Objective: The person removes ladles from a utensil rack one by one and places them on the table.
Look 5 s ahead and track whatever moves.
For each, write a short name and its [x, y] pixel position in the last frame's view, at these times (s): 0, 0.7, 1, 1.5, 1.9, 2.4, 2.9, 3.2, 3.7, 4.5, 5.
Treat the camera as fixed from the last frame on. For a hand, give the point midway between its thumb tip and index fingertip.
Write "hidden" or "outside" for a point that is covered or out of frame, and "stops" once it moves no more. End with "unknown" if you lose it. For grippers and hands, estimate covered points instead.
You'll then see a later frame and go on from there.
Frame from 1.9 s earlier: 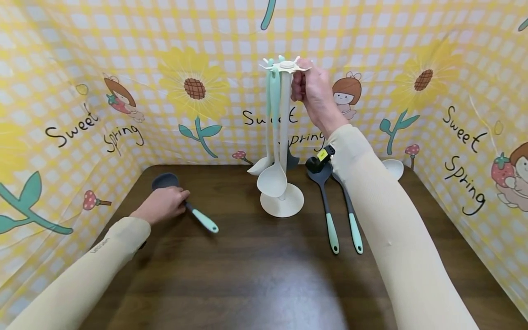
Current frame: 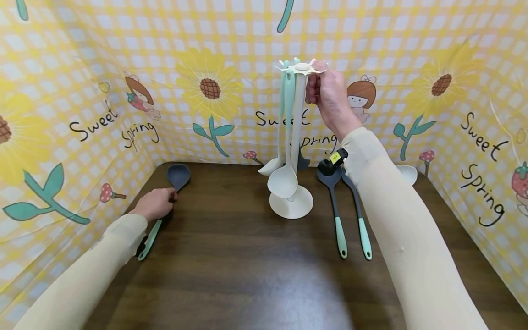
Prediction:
white ladle with mint handle: [288, 139] [288, 139] [288, 139] [288, 139] [288, 139] [287, 138] [278, 138] [260, 143] [230, 164] [216, 182] [219, 204]
left hand: [167, 200] [170, 194] [188, 188] [247, 173] [276, 152] [280, 154] [274, 158] [258, 161] [229, 173] [213, 186] [210, 200]

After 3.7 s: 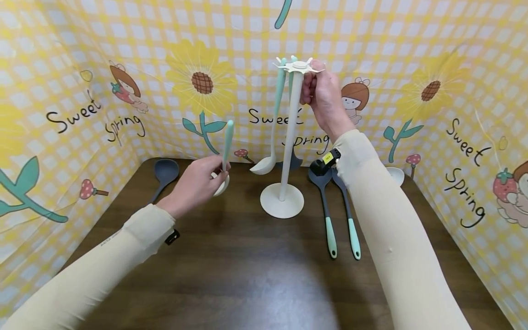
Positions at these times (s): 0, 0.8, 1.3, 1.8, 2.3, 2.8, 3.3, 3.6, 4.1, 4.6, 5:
white ladle with mint handle: [224, 162] [208, 181] [211, 203] [209, 206] [193, 208] [180, 209] [176, 209] [176, 209] [181, 195] stops
left hand: [221, 171] [204, 185] [200, 198] [204, 203] [192, 202] [182, 200] [178, 201] [179, 199] [201, 183] [248, 154] [263, 136]

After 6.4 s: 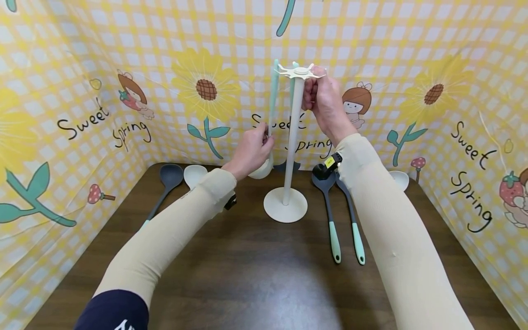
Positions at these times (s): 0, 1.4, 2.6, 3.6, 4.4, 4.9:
white ladle with mint handle: [271, 128] [227, 172] [227, 214] [222, 213] [213, 212] [212, 214]
left hand: [261, 138] [220, 179] [220, 205] [219, 208] [211, 206] [219, 192]

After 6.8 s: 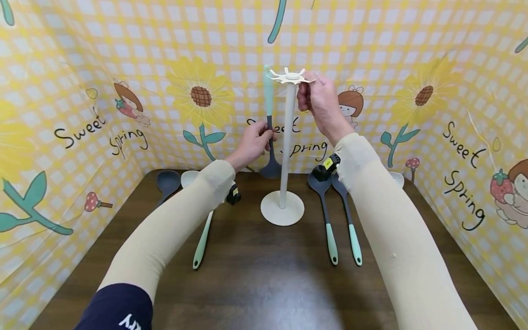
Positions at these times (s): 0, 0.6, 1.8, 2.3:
dark gray ladle with mint handle: [270, 129] [247, 153] [245, 207] [240, 216]
left hand: [265, 132] [245, 161] [238, 208] [236, 213]

